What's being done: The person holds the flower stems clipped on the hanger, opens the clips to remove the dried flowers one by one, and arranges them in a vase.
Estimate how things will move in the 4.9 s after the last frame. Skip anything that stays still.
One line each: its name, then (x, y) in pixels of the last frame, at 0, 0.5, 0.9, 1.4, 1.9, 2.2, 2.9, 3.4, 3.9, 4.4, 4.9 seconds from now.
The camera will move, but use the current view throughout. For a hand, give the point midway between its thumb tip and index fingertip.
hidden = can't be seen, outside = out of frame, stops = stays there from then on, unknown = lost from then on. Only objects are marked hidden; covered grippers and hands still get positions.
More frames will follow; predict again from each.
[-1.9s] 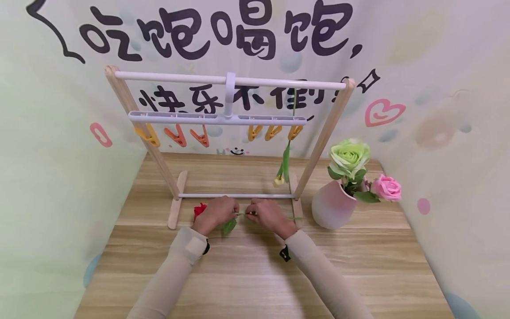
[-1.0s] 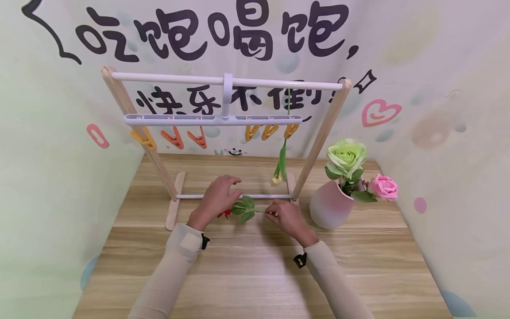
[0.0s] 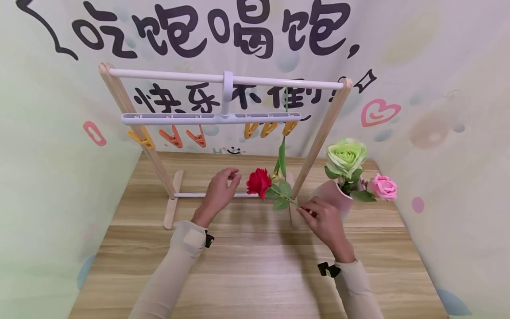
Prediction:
red rose: (265, 186) (285, 163) (329, 132) (373, 100) (407, 78) (437, 71) (388, 109) (376, 130) (366, 151) (367, 159) (373, 168)
left hand: (240, 174) (249, 173) (257, 171) (266, 171) (271, 169) (273, 169) (280, 168) (281, 167) (280, 170) stops
right hand: (298, 209) (316, 197) (345, 178) (368, 154) (382, 144) (389, 142) (366, 159) (358, 170) (351, 180) (349, 187) (351, 190)

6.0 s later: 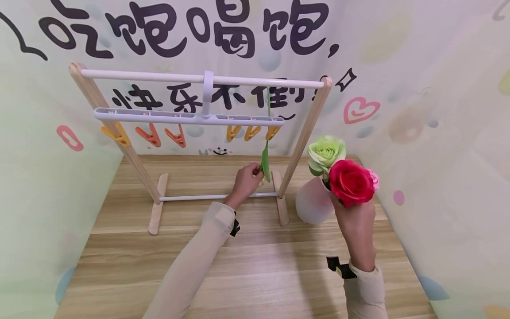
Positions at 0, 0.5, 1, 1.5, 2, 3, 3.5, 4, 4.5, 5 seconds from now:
cream tulip: (265, 158) (265, 158) (264, 157) (263, 157) (262, 157) (262, 158) (262, 158) (257, 162) (250, 176) (245, 187)
left hand: (263, 172) (262, 172) (261, 172) (261, 171) (259, 171) (259, 172) (259, 173) (255, 178) (244, 192) (237, 204)
right hand: (339, 189) (331, 206) (310, 213) (294, 201) (279, 163) (273, 131) stops

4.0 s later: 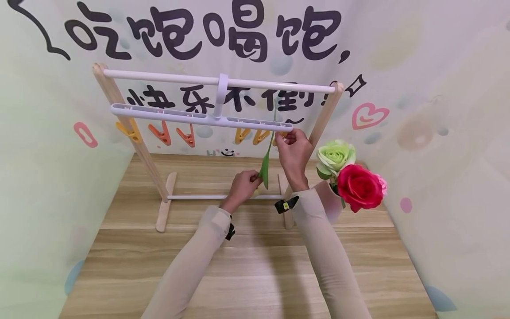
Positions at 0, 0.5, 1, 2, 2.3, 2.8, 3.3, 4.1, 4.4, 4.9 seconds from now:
cream tulip: (265, 164) (257, 178) (252, 188) (246, 192) (244, 194) (241, 199) (240, 203) (242, 193) (245, 184) (274, 166)
yellow clothespin: (281, 136) (281, 136) (283, 136) (267, 114) stops
left hand: (262, 179) (252, 193) (244, 204) (236, 208) (234, 208) (230, 211) (227, 211) (194, 179) (169, 177) (145, 170)
right hand: (281, 132) (281, 132) (283, 130) (269, 152) (248, 186) (243, 195) (242, 199) (251, 193) (256, 189) (280, 182)

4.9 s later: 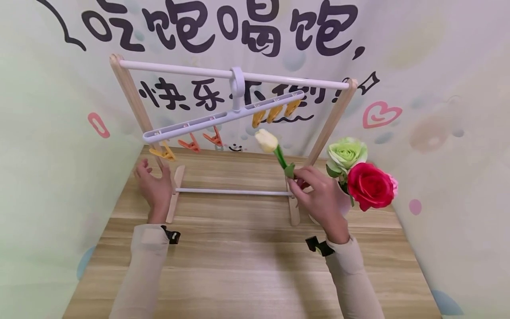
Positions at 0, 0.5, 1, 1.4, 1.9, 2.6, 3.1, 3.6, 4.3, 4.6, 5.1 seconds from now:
cream tulip: (284, 162) (347, 167) (435, 170) (465, 160) (465, 148) (408, 159) (398, 162) (389, 167) stops
right hand: (289, 178) (341, 186) (417, 185) (450, 173) (446, 158) (391, 167) (382, 176) (381, 178) (378, 184) (377, 186) (380, 187)

